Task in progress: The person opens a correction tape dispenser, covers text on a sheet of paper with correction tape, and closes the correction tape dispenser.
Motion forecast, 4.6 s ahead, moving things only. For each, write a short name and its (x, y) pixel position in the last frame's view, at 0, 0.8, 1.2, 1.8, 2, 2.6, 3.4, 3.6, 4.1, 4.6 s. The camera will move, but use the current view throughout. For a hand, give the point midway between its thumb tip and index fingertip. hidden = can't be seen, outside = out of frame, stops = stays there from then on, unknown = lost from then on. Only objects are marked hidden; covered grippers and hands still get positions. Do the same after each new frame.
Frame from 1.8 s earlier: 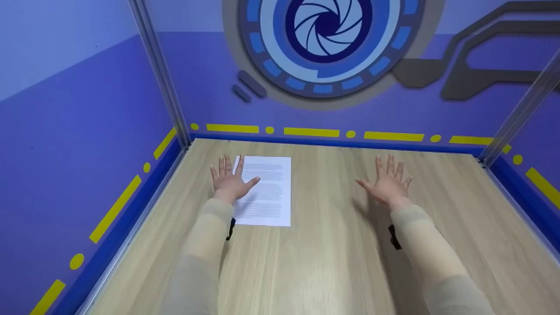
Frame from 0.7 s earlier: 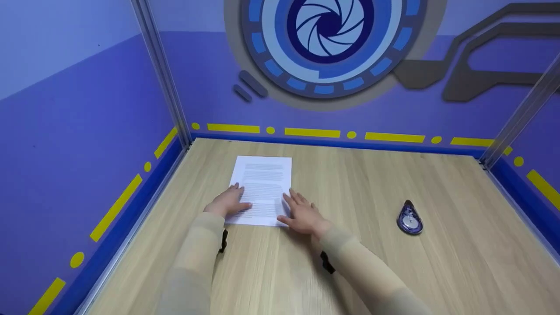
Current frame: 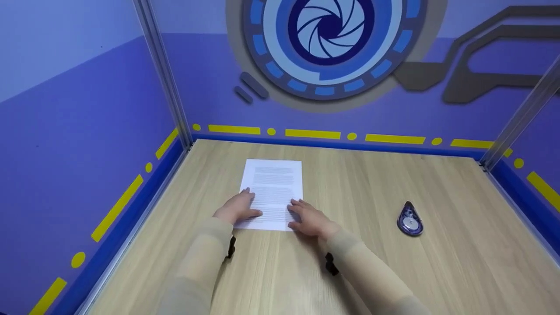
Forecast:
printed sheet of paper: (271, 193) (304, 203) (316, 206) (323, 213) (324, 215) stops
blue correction tape dispenser: (409, 220) (409, 220) (409, 220) (409, 220) (409, 220) (409, 220) (409, 214) (410, 215) (408, 217) (401, 212)
small dark dispenser cap: (409, 205) (409, 205) (409, 205) (409, 205) (409, 205) (409, 205) (408, 204) (409, 205) (408, 204) (398, 198)
left hand: (261, 206) (293, 217) (304, 223) (310, 233) (311, 235) (314, 237) unknown
right hand: (292, 218) (328, 231) (341, 238) (351, 251) (352, 253) (351, 248) (410, 212) (412, 217) (410, 222) (403, 217)

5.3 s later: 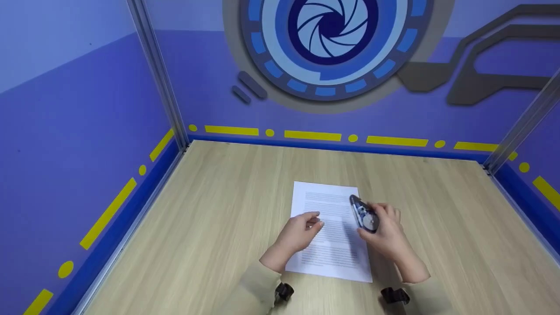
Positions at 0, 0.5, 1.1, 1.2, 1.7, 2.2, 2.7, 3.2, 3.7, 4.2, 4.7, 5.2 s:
blue correction tape dispenser: (366, 216) (343, 227) (339, 229) (340, 229) (342, 230) (342, 232) (341, 232) (341, 232) (349, 228) (346, 230) stops
small dark dispenser cap: (353, 199) (325, 211) (321, 218) (321, 218) (322, 218) (324, 221) (324, 221) (322, 221) (301, 205) (286, 211) (276, 218) (274, 224)
left hand: (324, 221) (327, 216) (327, 223) (328, 224) (330, 225) (329, 223) (328, 223) (328, 224) (305, 208) (290, 211) (282, 221) (278, 220)
right hand: (366, 219) (342, 229) (336, 230) (337, 227) (336, 229) (337, 230) (336, 229) (336, 230) (346, 225) (343, 227) (341, 229) (341, 231)

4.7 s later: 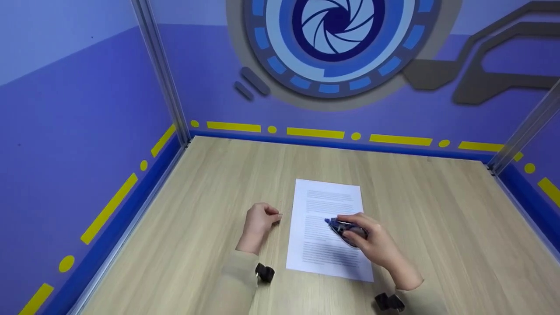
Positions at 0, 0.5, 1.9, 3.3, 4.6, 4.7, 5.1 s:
blue correction tape dispenser: (347, 231) (345, 232) (341, 235) (323, 232) (318, 234) stops
left hand: (283, 218) (280, 217) (307, 241) (309, 241) unknown
right hand: (343, 228) (343, 230) (338, 234) (323, 235) stops

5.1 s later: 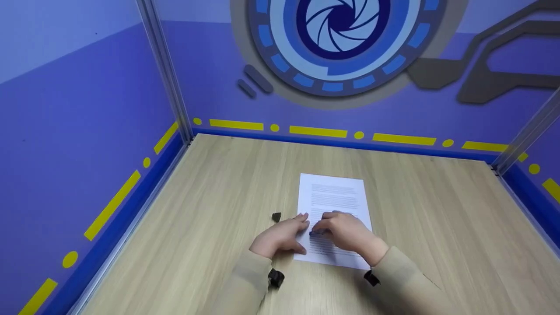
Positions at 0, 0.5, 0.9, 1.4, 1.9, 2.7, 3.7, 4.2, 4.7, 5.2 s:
blue correction tape dispenser: (321, 233) (321, 233) (322, 233) (324, 233) (326, 233) (330, 233) (334, 233) (338, 234) (339, 233) (343, 234)
right hand: (322, 235) (322, 235) (324, 234) (326, 235) (328, 235) (332, 235) (337, 235) (338, 236) (339, 236) (344, 236)

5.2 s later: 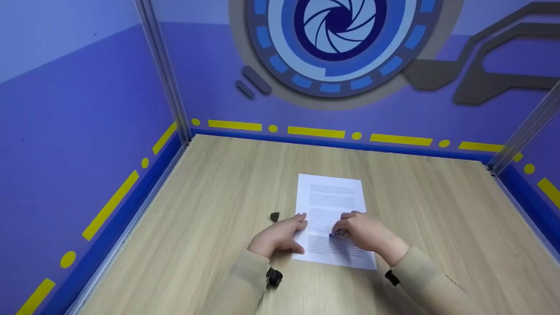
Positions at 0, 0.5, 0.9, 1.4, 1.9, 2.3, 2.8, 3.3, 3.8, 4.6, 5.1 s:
blue correction tape dispenser: (340, 234) (343, 234) (345, 234) (347, 234) (349, 234) (351, 234) (354, 234) (356, 234) (359, 235) (361, 236) (365, 235)
right hand: (342, 235) (343, 235) (347, 236) (348, 236) (350, 236) (351, 237) (354, 237) (358, 238) (359, 238) (363, 238) (365, 238)

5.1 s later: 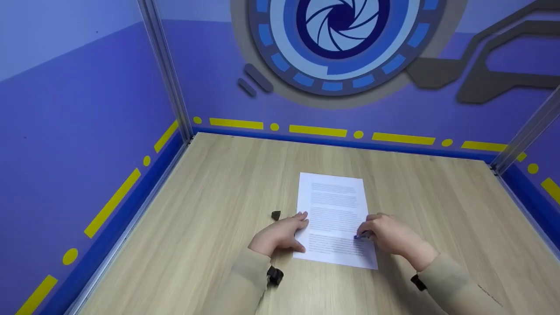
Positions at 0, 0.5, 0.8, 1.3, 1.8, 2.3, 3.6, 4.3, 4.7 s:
blue correction tape dispenser: (367, 234) (368, 235) (370, 235) (371, 235) (373, 236) (375, 236) (367, 230) (342, 231) (333, 232)
right hand: (366, 237) (370, 237) (371, 238) (373, 237) (374, 238) (376, 238) (369, 234) (344, 236) (334, 236)

